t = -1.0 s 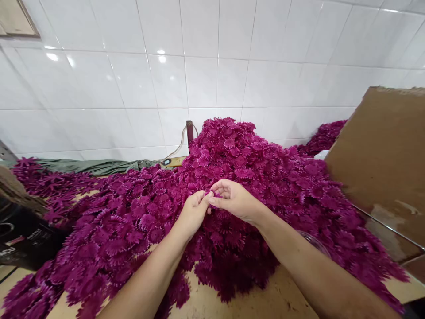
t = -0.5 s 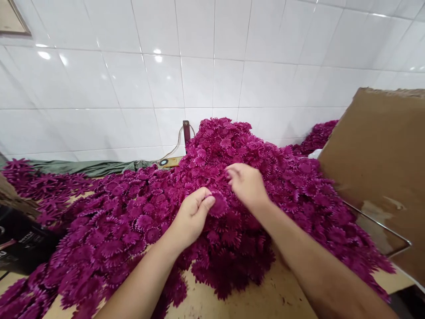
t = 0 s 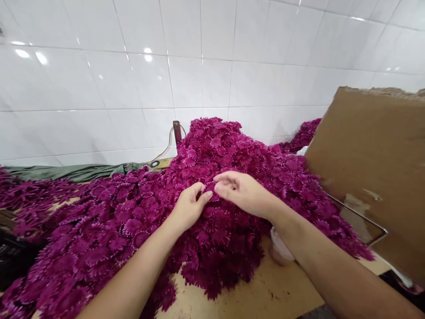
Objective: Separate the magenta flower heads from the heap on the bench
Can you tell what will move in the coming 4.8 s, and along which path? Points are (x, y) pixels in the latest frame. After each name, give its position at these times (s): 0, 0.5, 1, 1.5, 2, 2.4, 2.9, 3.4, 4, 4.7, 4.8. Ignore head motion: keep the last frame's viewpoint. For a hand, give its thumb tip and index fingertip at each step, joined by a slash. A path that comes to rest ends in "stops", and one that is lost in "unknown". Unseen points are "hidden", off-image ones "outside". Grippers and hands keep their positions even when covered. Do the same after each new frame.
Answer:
small stack of magenta flower heads: (211, 187) (287, 200) (300, 224) (293, 242) (252, 197) (221, 191) (211, 193) (205, 192) (191, 193) (195, 187) (196, 185)
left hand: (212, 194)/(204, 200) (275, 206)/(272, 216) (296, 261)/(296, 245) (277, 225)/(279, 230) (258, 206)/(257, 209) (222, 198)/(221, 210) (214, 194)/(215, 191) (208, 195)/(208, 197) (193, 193)/(186, 202) (193, 195)/(196, 192) (194, 194)/(196, 189)
right hand: (216, 179)/(213, 177) (287, 202)/(291, 197) (298, 217)/(295, 220) (297, 236)/(290, 238) (256, 195)/(256, 195) (222, 193)/(216, 188) (212, 179)/(221, 194) (207, 188)/(202, 186) (207, 174)/(206, 168) (195, 181)/(199, 192) (201, 174)/(205, 185)

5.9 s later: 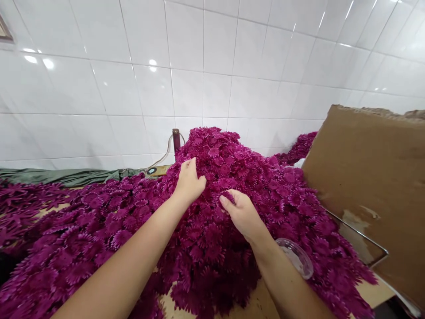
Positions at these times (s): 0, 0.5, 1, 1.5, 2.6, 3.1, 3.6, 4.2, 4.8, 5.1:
small stack of magenta flower heads: (226, 198) (223, 198) (226, 195) (225, 202) (228, 204) (232, 202) (232, 201) (234, 207) (241, 209) (239, 206)
left hand: (203, 176)/(200, 160) (217, 180)/(218, 184) (232, 198)/(235, 193) (207, 177)/(209, 161) (227, 197)/(233, 197) (227, 192)/(231, 190) (226, 187)/(230, 190) (240, 210)/(245, 202) (237, 205)/(240, 210) (240, 208)/(240, 216)
right hand: (219, 197)/(218, 202) (218, 198)/(217, 200) (230, 186)/(226, 201) (224, 194)/(229, 207) (229, 195)/(224, 201) (235, 194)/(237, 211) (227, 205)/(229, 214) (233, 210)/(230, 206) (236, 208)/(246, 223) (234, 209)/(241, 222)

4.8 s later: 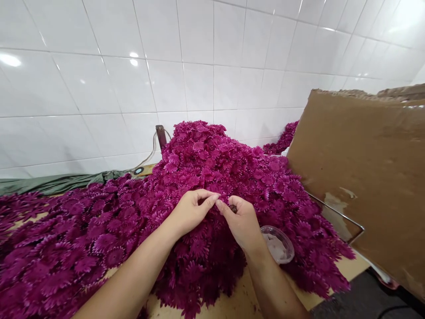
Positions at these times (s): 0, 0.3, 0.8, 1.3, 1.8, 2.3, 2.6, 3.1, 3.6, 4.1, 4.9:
small stack of magenta flower heads: (222, 201) (220, 199) (224, 198) (220, 204) (221, 203) (215, 208) (217, 216) (219, 211) (219, 208) (220, 211) (222, 222)
left hand: (218, 197)/(222, 203) (221, 200)/(223, 209) (201, 184)/(206, 175) (219, 199)/(219, 203) (202, 185)/(206, 180) (219, 211)/(223, 211) (186, 173)/(186, 173) (214, 213)/(222, 206) (213, 196)/(213, 197) (217, 213)/(221, 200) (207, 181)/(200, 184)
right hand: (217, 201)/(228, 215) (216, 202)/(223, 214) (221, 200)/(220, 205) (219, 200)/(218, 212) (216, 205)/(214, 205) (218, 203)/(217, 218) (212, 215)/(214, 225) (218, 213)/(219, 223) (215, 214)/(217, 222) (218, 214)/(217, 213) (220, 225)/(214, 224)

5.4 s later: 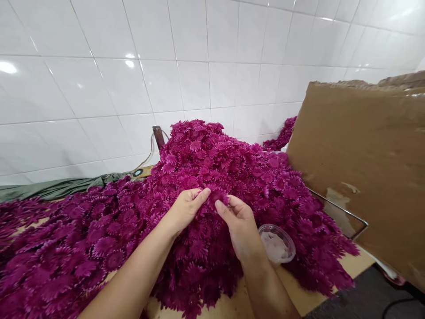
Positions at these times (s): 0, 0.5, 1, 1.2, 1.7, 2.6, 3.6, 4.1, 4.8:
small stack of magenta flower heads: (218, 198) (215, 195) (220, 201) (221, 200) (219, 204) (231, 205) (237, 208) (227, 204) (224, 190)
left hand: (215, 189)/(203, 206) (209, 182)/(201, 206) (196, 170)/(193, 168) (213, 189)/(215, 191) (217, 195)/(215, 201) (226, 209)/(231, 205) (208, 183)/(208, 185) (226, 195)/(221, 200) (221, 183)/(208, 204)
right hand: (214, 202)/(210, 199) (213, 199)/(211, 201) (217, 202)/(216, 200) (218, 201)/(217, 209) (217, 206)/(217, 213) (225, 205)/(223, 208) (234, 208)/(232, 204) (226, 208)/(225, 209) (224, 188)/(228, 193)

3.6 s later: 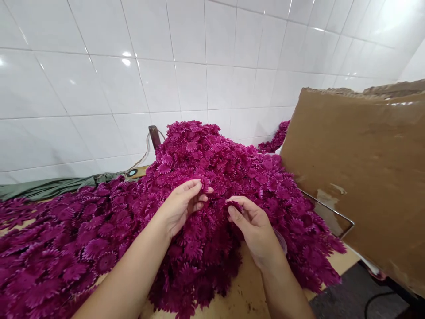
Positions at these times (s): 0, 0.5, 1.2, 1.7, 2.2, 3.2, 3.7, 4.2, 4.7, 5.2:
small stack of magenta flower heads: (231, 208) (222, 204) (219, 190) (215, 189) (245, 179) (222, 177) (219, 180) (222, 178) (211, 181) (213, 175)
left hand: (203, 184)/(203, 186) (220, 195)/(216, 201) (216, 184)/(203, 204) (215, 183)/(204, 208) (211, 183)/(207, 181) (227, 182)/(226, 178) (197, 161)/(197, 164) (206, 174)/(208, 179) (205, 169)/(202, 179) (202, 176)/(197, 179)
right hand: (228, 208)/(227, 205) (221, 208)/(220, 209) (219, 189)/(223, 194) (211, 193)/(211, 199) (239, 176)/(246, 182) (223, 178)/(228, 184) (217, 183)/(229, 192) (221, 180)/(224, 179) (211, 186)/(215, 190) (213, 175)/(212, 175)

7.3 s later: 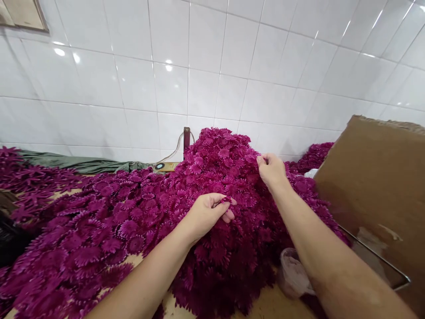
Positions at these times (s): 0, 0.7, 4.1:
small stack of magenta flower heads: (224, 201) (220, 193) (143, 171)
left hand: (235, 202)/(237, 203) (224, 194)/(224, 194) (144, 170)/(152, 162)
right hand: (255, 161)/(253, 163) (215, 199)/(214, 190) (165, 176)/(165, 186)

